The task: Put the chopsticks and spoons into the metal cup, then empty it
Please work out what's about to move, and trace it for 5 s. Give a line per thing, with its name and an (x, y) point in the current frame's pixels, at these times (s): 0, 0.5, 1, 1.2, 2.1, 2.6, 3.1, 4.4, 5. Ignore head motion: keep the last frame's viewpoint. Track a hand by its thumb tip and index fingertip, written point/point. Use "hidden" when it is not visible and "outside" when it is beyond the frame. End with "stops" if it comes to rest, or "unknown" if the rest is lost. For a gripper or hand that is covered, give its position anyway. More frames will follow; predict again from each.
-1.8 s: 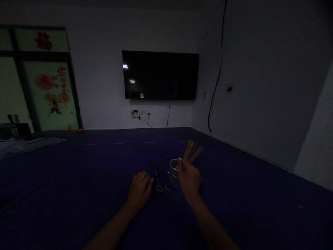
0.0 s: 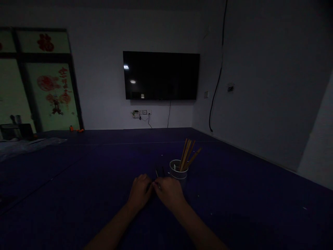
metal spoon: (157, 175) (157, 177) (151, 174) (145, 174) (171, 177) hidden hidden hidden hidden
metal spoon: (163, 172) (163, 172) (163, 172) (163, 172) (163, 172) (163, 172) (165, 182) (196, 158) (181, 163)
left hand: (153, 183)/(152, 187) (153, 183)/(152, 188) (153, 178)/(151, 188) (150, 174)/(150, 184) (159, 187)/(158, 175) (168, 203)/(171, 195) (167, 194)/(165, 197) (162, 193)/(163, 196) (160, 190)/(160, 195)
right hand: (156, 183)/(156, 184) (160, 193)/(160, 194) (156, 185)/(155, 190) (152, 189)/(150, 191) (179, 169)/(175, 170) (182, 159)/(181, 163) (178, 163)/(179, 167) (188, 161)/(185, 162) (178, 161)/(176, 160)

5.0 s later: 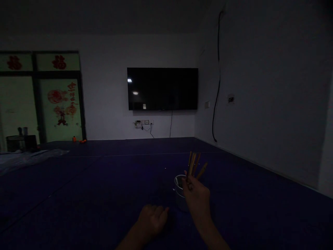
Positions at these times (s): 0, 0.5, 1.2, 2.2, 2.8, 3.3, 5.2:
left hand: (165, 210)/(165, 217) (164, 210)/(164, 214) (163, 221)/(157, 193) (155, 209)/(164, 202) (156, 196)/(165, 203) (156, 192)/(167, 194) unknown
right hand: (183, 177)/(181, 176) (181, 181)/(177, 183) (172, 200)/(176, 185) (154, 219)/(143, 201) (152, 205)/(144, 201) (152, 202)/(145, 197) (164, 215)/(163, 218)

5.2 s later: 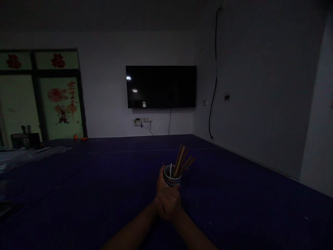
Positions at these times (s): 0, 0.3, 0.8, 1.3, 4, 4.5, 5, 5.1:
metal cup: hidden (136, 170) (112, 174) (119, 173) hidden hidden (120, 175) (120, 175)
right hand: (157, 199)/(157, 203) (154, 196)/(155, 204) (151, 194)/(154, 204) (149, 195)/(152, 205) (146, 196)/(151, 206) stops

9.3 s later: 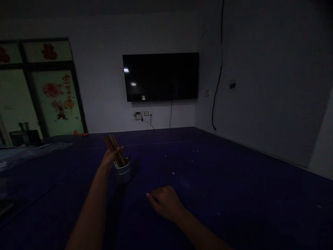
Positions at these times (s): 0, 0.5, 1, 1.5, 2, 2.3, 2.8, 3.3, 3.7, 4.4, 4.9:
bunch of wooden chopsticks: (115, 150) (113, 148) (108, 146) (90, 137) (97, 168) (90, 186) (89, 188) (89, 189) (90, 189) (90, 190) (90, 192)
left hand: (122, 148)/(119, 148) (118, 143)/(113, 143) (113, 139)/(107, 138) (98, 132)/(92, 133) (103, 161)/(102, 159) (101, 176)/(100, 175) (102, 176)/(100, 177) (102, 178)/(101, 178) (102, 178)/(101, 177) (102, 180)/(99, 176) (102, 178)/(98, 175)

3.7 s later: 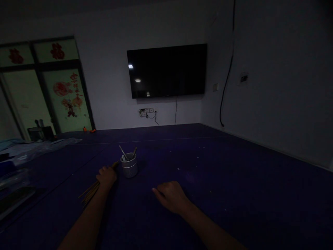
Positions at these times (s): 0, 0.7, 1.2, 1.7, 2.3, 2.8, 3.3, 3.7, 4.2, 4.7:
left hand: (111, 171)/(110, 171) (111, 173)/(108, 170) (111, 172)/(107, 169) (112, 171)/(108, 167) (110, 172)/(107, 169) (111, 173)/(110, 170) (111, 171)/(110, 169) (116, 152)/(119, 154) (135, 151)/(130, 152) (136, 153)/(130, 150)

